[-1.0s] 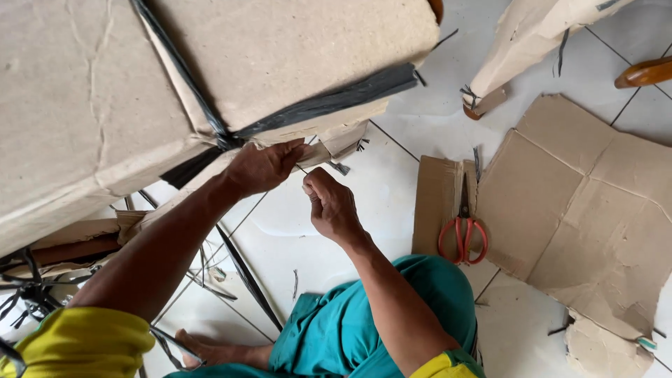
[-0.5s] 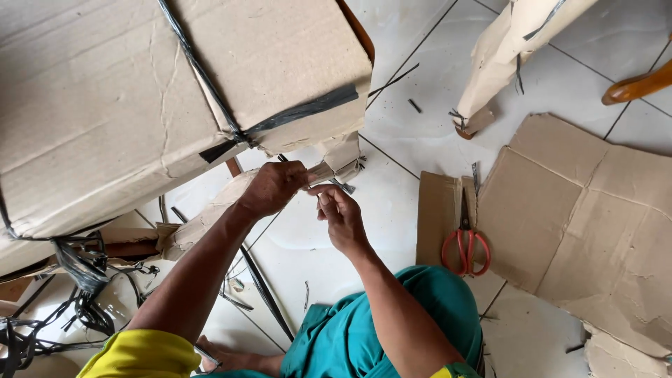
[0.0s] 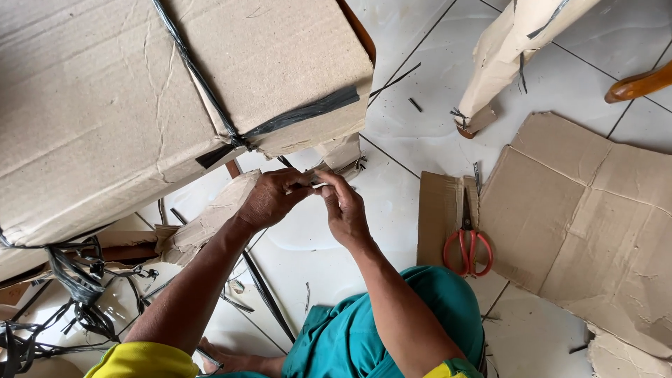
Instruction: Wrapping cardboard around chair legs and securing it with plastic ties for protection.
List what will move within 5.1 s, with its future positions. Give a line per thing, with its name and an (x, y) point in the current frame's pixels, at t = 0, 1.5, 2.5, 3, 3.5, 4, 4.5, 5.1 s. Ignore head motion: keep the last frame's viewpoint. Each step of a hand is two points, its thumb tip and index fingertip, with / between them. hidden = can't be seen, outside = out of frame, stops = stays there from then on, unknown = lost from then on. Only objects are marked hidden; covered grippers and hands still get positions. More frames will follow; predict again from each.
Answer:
left hand: (309, 191)/(310, 189) (298, 190)/(290, 166) (299, 189)/(291, 171) (295, 184)/(290, 175) (295, 184)/(295, 182) (295, 191)/(297, 186) (300, 190)/(301, 192) (291, 184)/(291, 191)
right hand: (325, 188)/(314, 178) (307, 186)/(304, 184) (312, 181)/(312, 180) (306, 187)/(304, 190) (300, 194)/(302, 189) (305, 193)/(303, 194) (309, 189)/(309, 190) (320, 189)/(319, 193)

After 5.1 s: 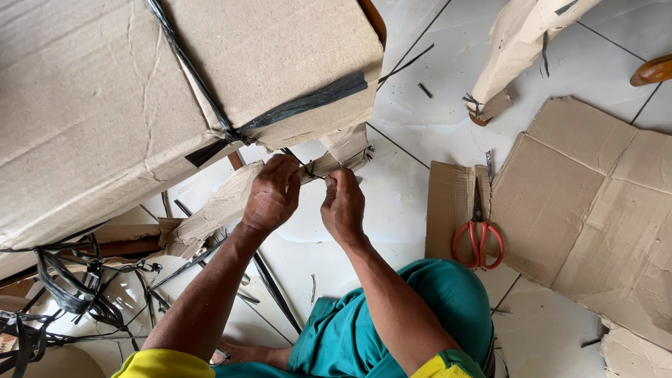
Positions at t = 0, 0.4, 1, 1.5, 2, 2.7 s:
long folded cardboard wrapping strip: (237, 191) (237, 191) (222, 198) (225, 192) (213, 198) (227, 204)
left hand: (297, 171)/(297, 178) (289, 165)/(286, 165) (203, 193)/(209, 186) (232, 214)/(230, 209) (234, 211)/(221, 188) (225, 203)/(221, 189)
right hand: (327, 177)/(325, 180) (336, 184)/(333, 186) (297, 227)/(295, 230) (264, 199)/(252, 156) (253, 176)/(257, 182) (268, 226)/(243, 195)

